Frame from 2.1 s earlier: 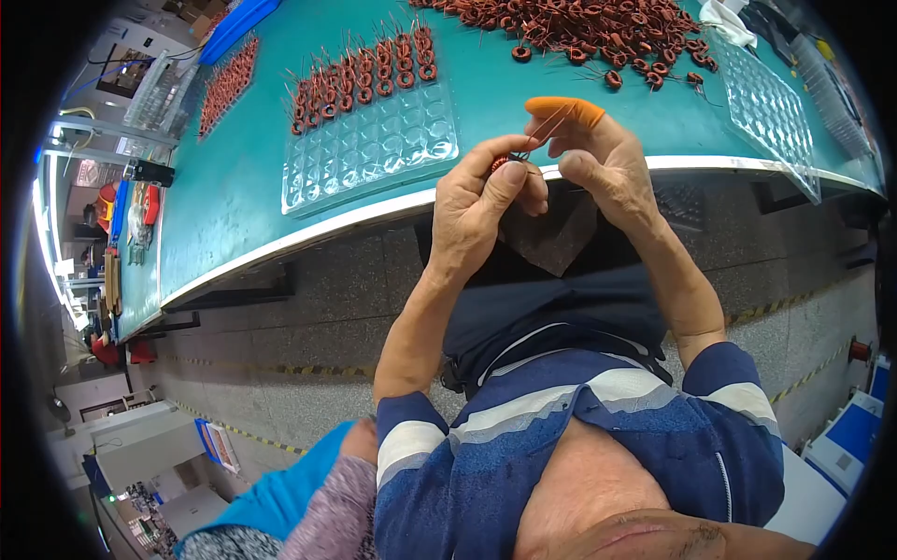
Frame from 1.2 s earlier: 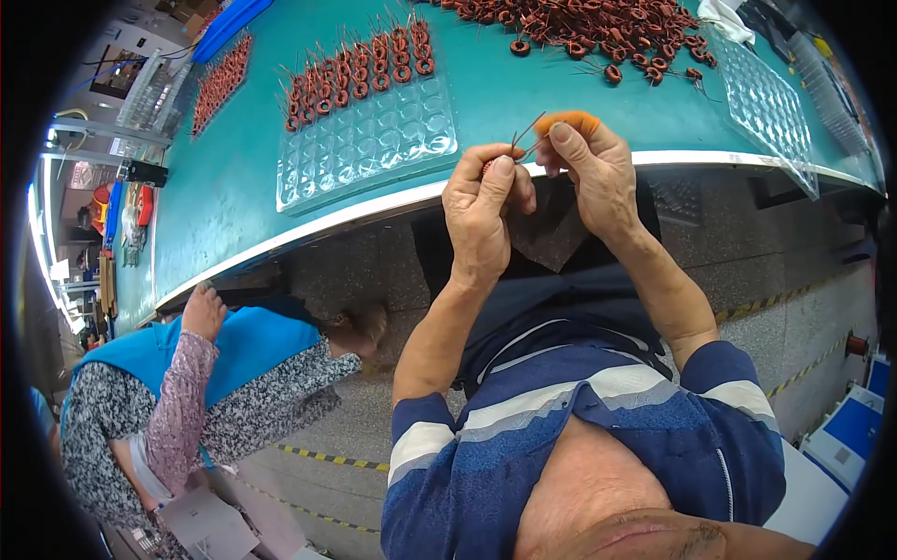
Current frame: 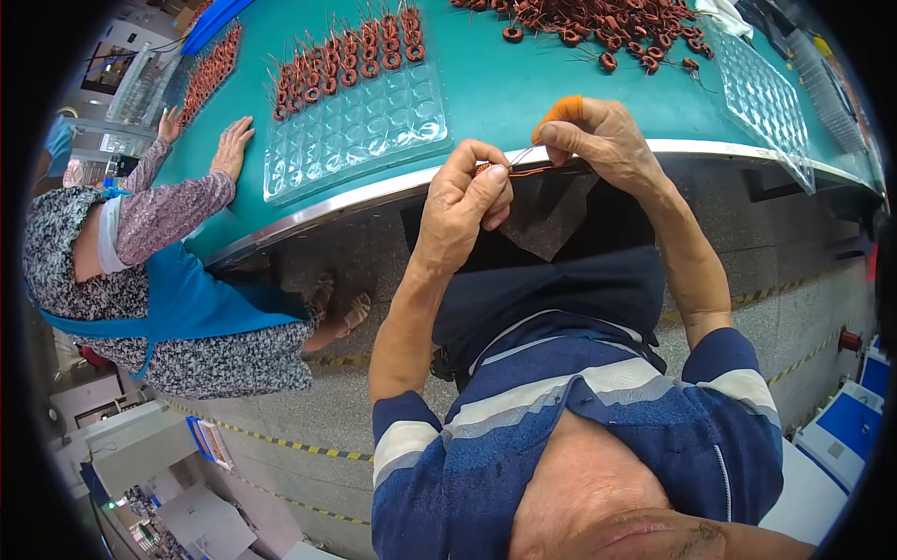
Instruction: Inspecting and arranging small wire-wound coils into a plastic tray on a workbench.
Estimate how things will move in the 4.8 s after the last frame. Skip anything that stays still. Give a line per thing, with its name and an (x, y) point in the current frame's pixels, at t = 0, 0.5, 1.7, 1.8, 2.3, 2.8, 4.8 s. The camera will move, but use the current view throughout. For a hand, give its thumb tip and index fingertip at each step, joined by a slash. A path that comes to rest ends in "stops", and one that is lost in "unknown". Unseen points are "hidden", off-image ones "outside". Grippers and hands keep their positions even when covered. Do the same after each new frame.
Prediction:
copper wire-wound ring coil: (485, 171) (499, 169) (283, 133) stops
copper wire-wound ring coil: (513, 34) (513, 34) (513, 34) (509, 31) (490, 20) (465, 97) (502, 94)
left hand: (499, 164)/(507, 166) (503, 173)/(515, 168) (264, 128)/(253, 118) (263, 130)/(253, 119) (410, 82)/(395, 70) (457, 76)/(481, 75) (509, 102)/(515, 82)
right hand: (540, 133)/(534, 137) (519, 148)/(516, 148) (523, 47)/(509, 27) (514, 43)/(494, 27) (497, 42)/(489, 9) (502, 95)/(492, 60) (569, 71)/(546, 90)

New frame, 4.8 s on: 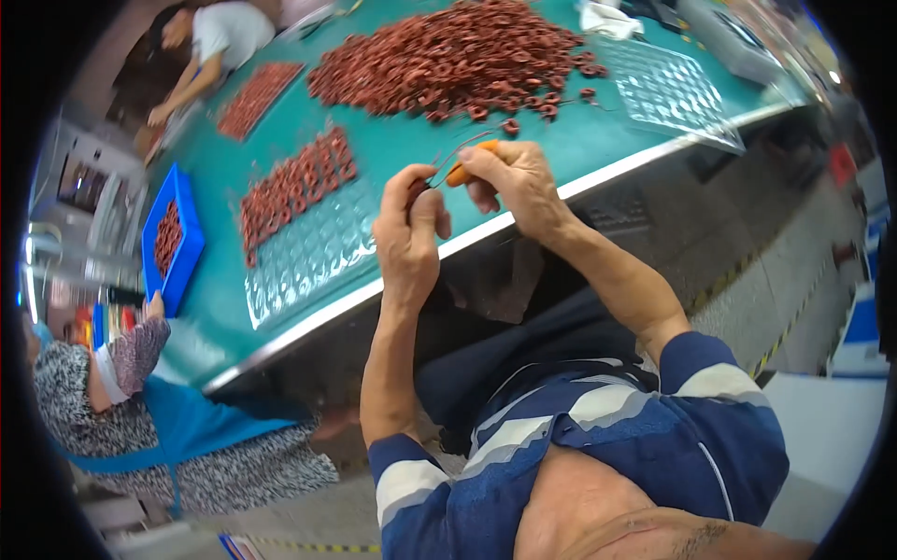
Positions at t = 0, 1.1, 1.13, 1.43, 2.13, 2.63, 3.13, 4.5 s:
copper wire-wound ring coil: (419, 190) (446, 210) (449, 212) (435, 215) (441, 237) (442, 247) (426, 252) (290, 278)
left hand: (427, 195)/(429, 175) (454, 205)/(461, 197) (458, 206)/(466, 200) (441, 209)/(452, 207) (452, 244)/(441, 218) (454, 256)/(440, 242) (430, 256)/(419, 244) (298, 273)/(293, 266)
right hand: (466, 152)/(455, 174) (472, 167)/(462, 167) (473, 168)/(463, 168) (466, 154)/(456, 158) (455, 206)/(455, 220) (445, 221)/(449, 221) (430, 227)/(434, 228) (447, 140)/(446, 121)

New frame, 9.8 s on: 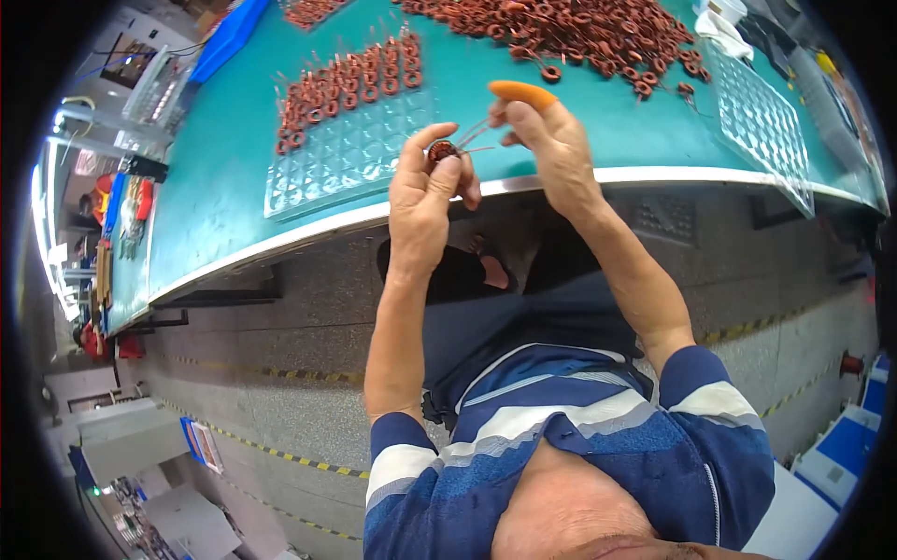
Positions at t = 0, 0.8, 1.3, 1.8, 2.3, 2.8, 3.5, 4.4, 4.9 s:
copper wire-wound ring coil: (443, 154) (435, 182) (436, 203) (437, 199) (440, 187) (433, 196) (396, 207) (319, 166) (292, 153)
copper wire-wound ring coil: (551, 73) (551, 73) (551, 73) (551, 73) (551, 73) (551, 73) (551, 73) (492, 91) (461, 103)
left hand: (453, 158)/(456, 128) (453, 183)/(453, 166) (454, 197)/(463, 182) (455, 202)/(442, 179) (467, 203)/(449, 179) (445, 187)/(457, 177) (403, 202)/(402, 182) (305, 120)/(304, 115) (433, 107)/(443, 94)
right hand: (507, 104)/(487, 97) (489, 128)/(485, 136) (474, 174)/(470, 175) (467, 180)/(464, 198) (466, 175)/(470, 186) (480, 167)/(476, 179) (483, 136)/(483, 128) (528, 69)/(524, 44) (447, 120)/(436, 90)

